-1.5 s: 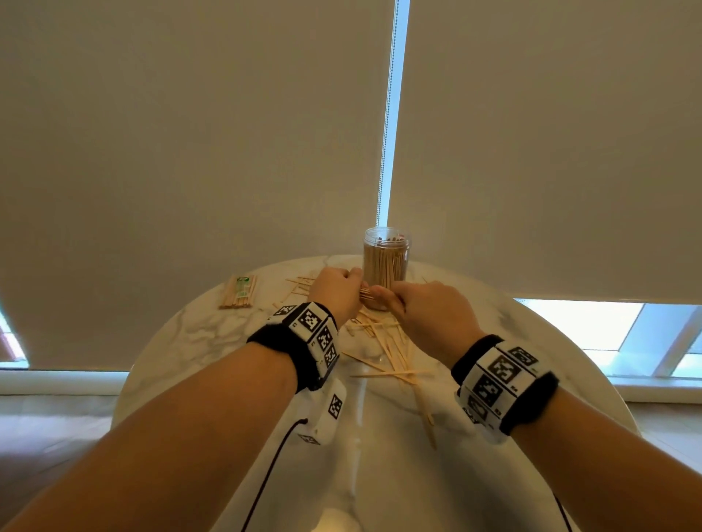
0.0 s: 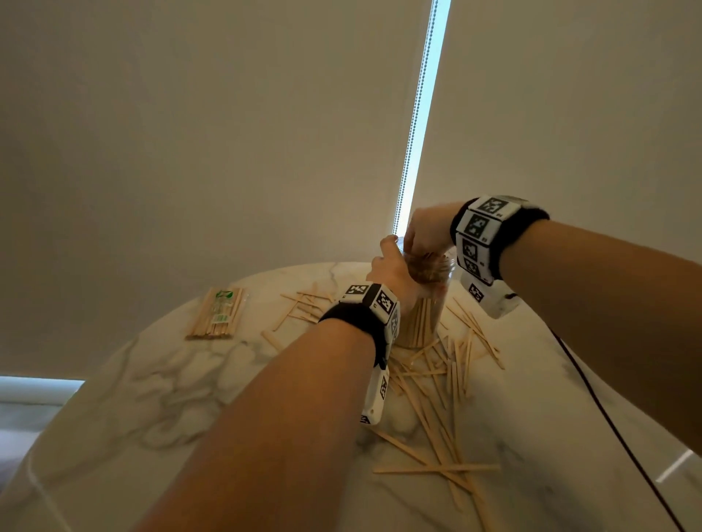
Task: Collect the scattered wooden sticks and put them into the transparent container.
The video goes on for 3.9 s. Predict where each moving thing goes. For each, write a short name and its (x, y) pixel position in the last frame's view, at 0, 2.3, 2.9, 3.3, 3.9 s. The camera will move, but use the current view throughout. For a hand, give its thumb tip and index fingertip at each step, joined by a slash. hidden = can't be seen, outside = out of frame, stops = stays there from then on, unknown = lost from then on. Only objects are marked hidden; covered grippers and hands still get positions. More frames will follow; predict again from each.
bunch of wooden sticks: (430, 411) (430, 411) (390, 410) (330, 383) (378, 387)
left hand: (444, 291)/(395, 237) (366, 452)/(361, 488) (389, 368)/(407, 433) (282, 328)/(309, 331) (391, 362)/(422, 406)
right hand: (415, 252)/(417, 249) outside/(513, 521) (413, 503)/(401, 508) outside (405, 444)/(406, 468)

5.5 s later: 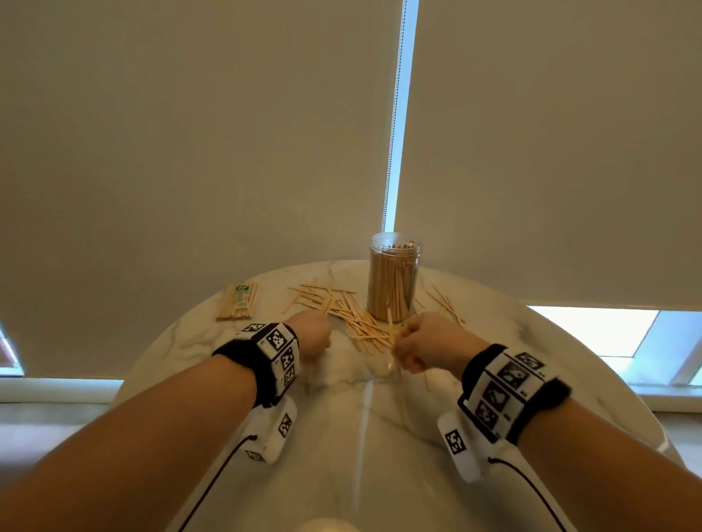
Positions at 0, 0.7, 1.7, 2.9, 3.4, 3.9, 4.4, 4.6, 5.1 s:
bunch of wooden sticks: (311, 342) (304, 275) (351, 317) (373, 298) (342, 276) (347, 280) (387, 273) (376, 275) (424, 280)
left hand: (327, 326)/(330, 334) (314, 288)/(302, 291) (352, 339)/(338, 338) (377, 305)/(386, 307) (347, 258)/(356, 273) (353, 267)/(364, 274) (396, 259)/(399, 279) (385, 254)/(405, 267) (437, 276)/(425, 302)
right hand: (396, 352)/(396, 354) (451, 302)/(460, 309) (420, 357)/(428, 355) (380, 308)/(385, 308) (353, 331)/(364, 320) (373, 293)/(372, 310) (403, 279)/(391, 279) (423, 268)/(421, 264) (455, 206)/(447, 198)

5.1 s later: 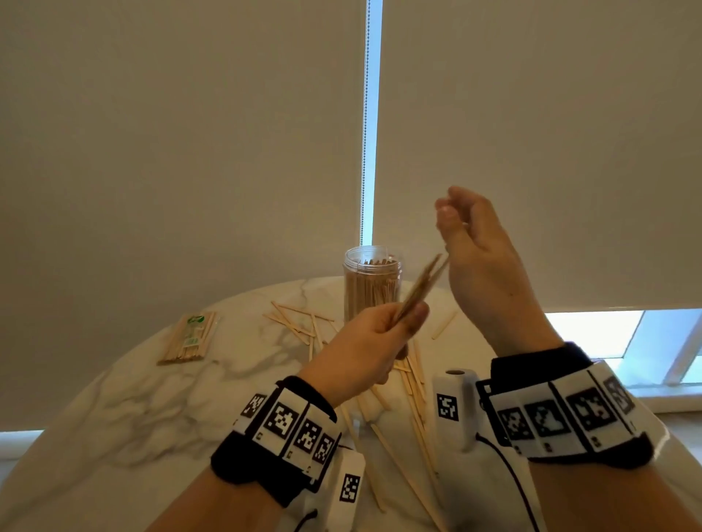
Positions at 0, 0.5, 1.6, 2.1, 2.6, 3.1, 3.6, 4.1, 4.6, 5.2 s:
bunch of wooden sticks: (408, 306) (321, 281) (373, 316) (362, 320) (411, 245) (377, 262) (376, 275) (375, 275) hidden hidden
left hand: (425, 301)/(411, 335) (318, 251)/(336, 266) (366, 269)/(373, 305) (349, 294)/(367, 316) (396, 280)/(326, 236) (399, 279)/(350, 254) (395, 283)/(350, 255) (393, 285)/(349, 256) (390, 292)/(327, 262) (347, 401)/(323, 391)
right hand: (442, 212)/(430, 202) (350, 321)/(363, 300) (374, 334)/(393, 342) (366, 296)/(384, 331) (409, 226)/(419, 252) (364, 256)/(382, 245) (363, 259)/(368, 256) (368, 255)/(370, 250) (375, 240)/(383, 259) (403, 388)/(413, 377)

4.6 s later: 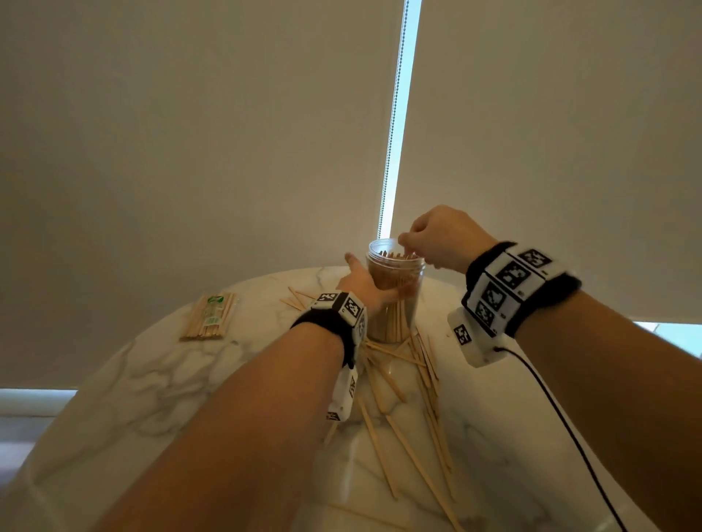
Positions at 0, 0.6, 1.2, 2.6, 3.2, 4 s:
bunch of wooden sticks: (426, 382) (426, 382) (426, 382) (315, 325) (335, 337) (390, 391)
left hand: (412, 287)/(349, 253) (364, 392)/(340, 379) (337, 426)/(331, 405) (321, 314)/(343, 336) (336, 316)/(358, 339) (425, 406)/(418, 454)
right hand: (402, 235)/(409, 254) (420, 384)/(429, 373) (451, 443)/(456, 430) (342, 452)/(359, 429) (357, 444)/(361, 465) (378, 312)/(360, 343)

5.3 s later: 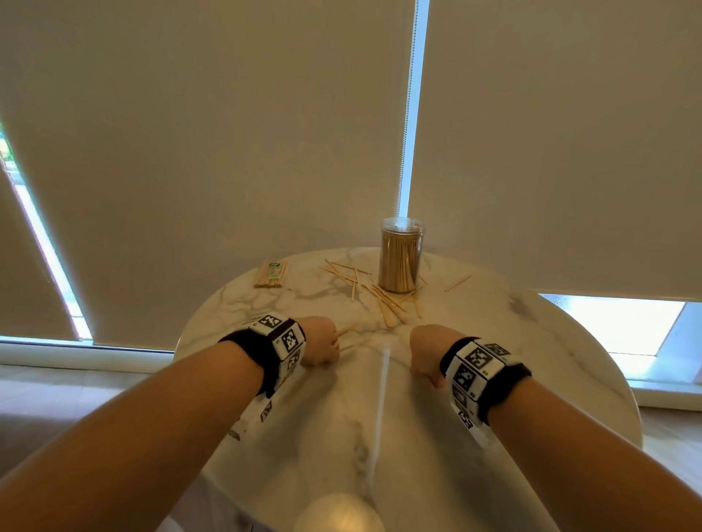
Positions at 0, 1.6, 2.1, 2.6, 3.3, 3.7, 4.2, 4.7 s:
bunch of wooden sticks: (335, 337) (349, 266) (351, 295) (341, 296) (370, 271) (357, 246) (387, 235) (399, 250)
left hand: (335, 356)/(326, 360) (344, 285)/(342, 276) (346, 304)/(345, 288) (346, 297)/(347, 306) (375, 256)/(383, 265) (361, 228)/(368, 231) (406, 231)/(403, 247) (416, 232)/(422, 232)
right hand: (418, 367)/(431, 372) (397, 306)/(408, 306) (404, 310)/(411, 309) (415, 328)/(415, 335) (375, 278)/(371, 290) (374, 277)/(371, 279) (418, 201)/(420, 196) (408, 197)/(409, 186)

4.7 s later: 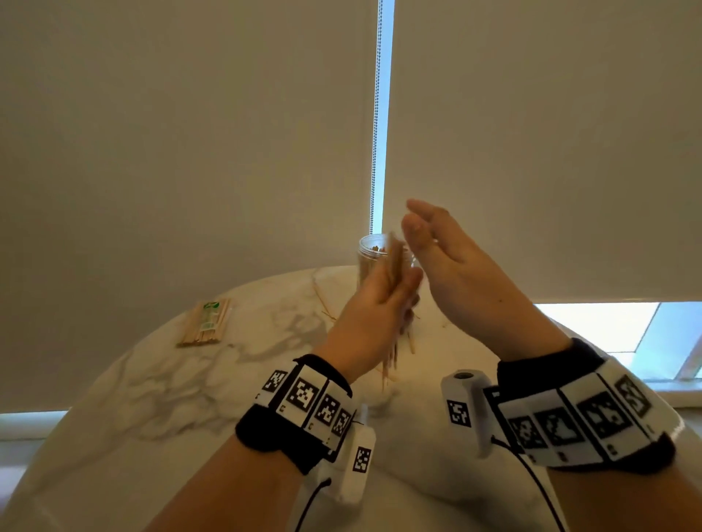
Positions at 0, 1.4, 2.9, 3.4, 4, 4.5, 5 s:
bunch of wooden sticks: (393, 298) (390, 294) (387, 298) (443, 229) (389, 248) (389, 257) (382, 245)
left hand: (419, 270)/(427, 268) (341, 233)/(386, 246) (369, 261)/(382, 299) (396, 276)/(343, 243) (410, 277)/(362, 240) stops
right hand: (410, 217)/(404, 197) (391, 319)/(414, 335) (400, 265)/(431, 312) (445, 207)/(466, 240) (377, 241)/(400, 228) (385, 238)/(396, 243) (373, 235)/(371, 234)

